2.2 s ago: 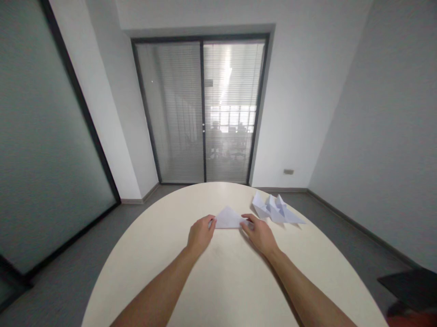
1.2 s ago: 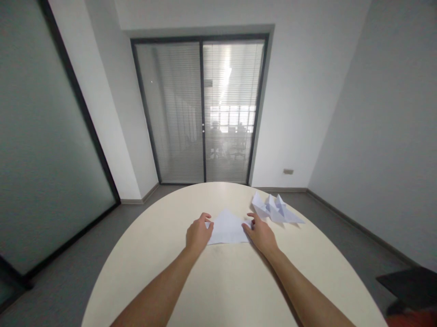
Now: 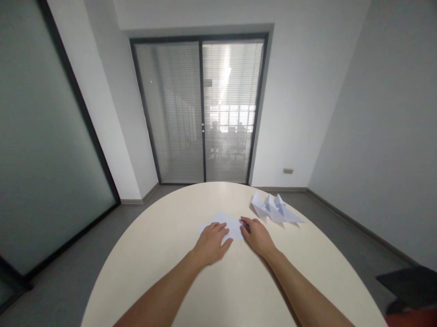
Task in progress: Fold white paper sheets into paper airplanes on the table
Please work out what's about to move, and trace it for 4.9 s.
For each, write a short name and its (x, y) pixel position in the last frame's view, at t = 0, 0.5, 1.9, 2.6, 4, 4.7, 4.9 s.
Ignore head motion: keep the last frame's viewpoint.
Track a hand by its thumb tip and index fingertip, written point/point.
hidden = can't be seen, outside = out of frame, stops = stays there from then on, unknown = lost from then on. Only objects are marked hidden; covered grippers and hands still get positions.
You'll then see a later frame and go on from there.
left hand: (231, 240)/(231, 232) (230, 236)/(230, 229) (231, 242)/(232, 231) (231, 242)/(232, 230) (227, 235)/(226, 226) (210, 226)/(211, 224) (210, 227)/(211, 224)
right hand: (243, 226)/(241, 218) (238, 230)/(233, 227) (236, 230)/(230, 226) (235, 231)/(231, 232) (236, 230)/(233, 232) (243, 226)/(243, 233) (242, 227)/(242, 233)

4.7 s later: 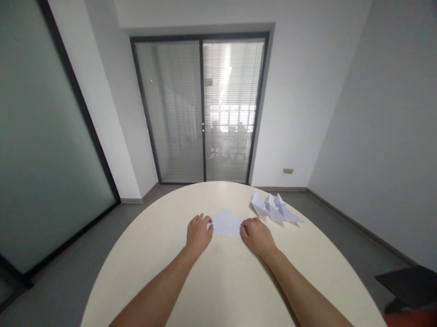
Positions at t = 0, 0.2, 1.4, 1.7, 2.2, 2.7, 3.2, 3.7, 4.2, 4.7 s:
left hand: (210, 225)/(212, 223) (210, 226)/(211, 223) (207, 226)/(202, 222) (207, 226)/(206, 223) (208, 226)/(207, 224) (204, 226)/(209, 223) (214, 224)/(212, 227) (223, 234)/(218, 222) stops
right hand: (243, 226)/(243, 233) (243, 226)/(242, 232) (242, 227)/(242, 231) (243, 227)/(242, 231) (241, 227)/(240, 228) (238, 228)/(239, 229) (236, 232)/(238, 220) (235, 233)/(239, 219) (235, 233)/(240, 220) (233, 236)/(234, 221)

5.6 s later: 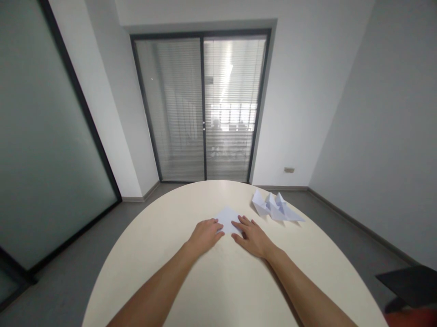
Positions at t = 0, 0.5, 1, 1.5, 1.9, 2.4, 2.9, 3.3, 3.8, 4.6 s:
left hand: (223, 233)/(223, 229) (221, 229)/(222, 227) (221, 227)/(219, 229) (216, 222)/(215, 225) (211, 221)/(212, 220) (210, 222)/(215, 220) (206, 223)/(214, 220) (213, 227)/(220, 226) (227, 237)/(228, 224) (227, 238)/(228, 224)
right hand: (234, 235)/(232, 222) (235, 233)/(232, 223) (239, 229)/(233, 223) (249, 225)/(244, 220) (249, 221)/(247, 220) (247, 221)/(246, 222) (248, 223)/(243, 222) (246, 228)/(237, 225) (229, 238)/(229, 222) (230, 237)/(229, 222)

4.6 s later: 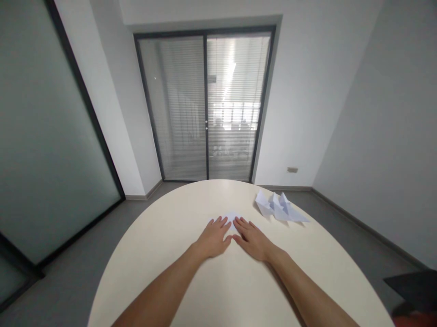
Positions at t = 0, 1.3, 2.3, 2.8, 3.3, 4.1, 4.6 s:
left hand: (231, 236)/(232, 223) (227, 228)/(230, 226) (226, 229)/(233, 228) (221, 222)/(228, 217) (217, 213)/(221, 207) (222, 216)/(219, 208) (222, 217)/(226, 215)

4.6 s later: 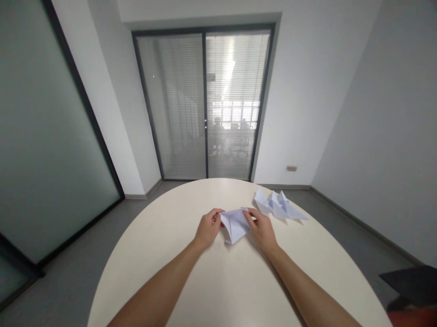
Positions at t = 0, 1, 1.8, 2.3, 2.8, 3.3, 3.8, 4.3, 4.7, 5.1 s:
folded white paper sheet: (234, 224) (233, 220) (231, 227) (230, 232) (231, 234) (231, 235) (233, 230) (232, 228) stops
left hand: (222, 215)/(226, 214) (218, 210)/(219, 211) (223, 215)/(222, 213) (223, 218)/(224, 214) (226, 219)/(229, 217) (225, 217)/(226, 216) (234, 239)/(235, 224) (231, 233)/(230, 220) (235, 238)/(231, 221) (231, 234)/(231, 221)
right hand: (244, 212)/(240, 211) (248, 218)/(236, 208) (239, 218)/(234, 214) (240, 215)/(236, 216) (240, 217)/(237, 216) (237, 219)/(235, 214) (242, 221)/(239, 214) (234, 233)/(236, 217) (234, 232)/(236, 217) (235, 229)/(235, 217)

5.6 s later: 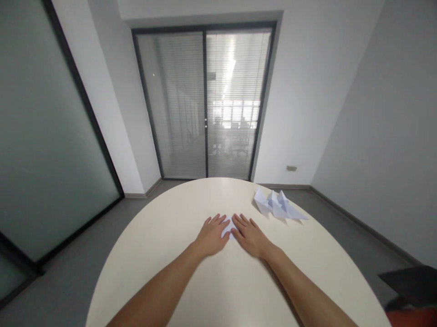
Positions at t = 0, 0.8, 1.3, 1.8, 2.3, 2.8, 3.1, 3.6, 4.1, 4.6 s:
left hand: (229, 232)/(232, 222) (225, 227)/(224, 219) (231, 236)/(227, 221) (228, 236)/(230, 226) (228, 228)/(232, 226) (225, 223)/(225, 228) (222, 221)/(223, 226) (221, 221)/(224, 213) (222, 220)/(224, 220) (221, 223)/(223, 218)
right hand: (233, 230)/(231, 218) (236, 227)/(239, 216) (237, 231)/(232, 230) (235, 236)/(229, 234) (234, 230)/(231, 231) (237, 224)/(236, 227) (239, 223)/(235, 219) (240, 223)/(233, 215) (239, 225)/(233, 212) (240, 225)/(232, 211)

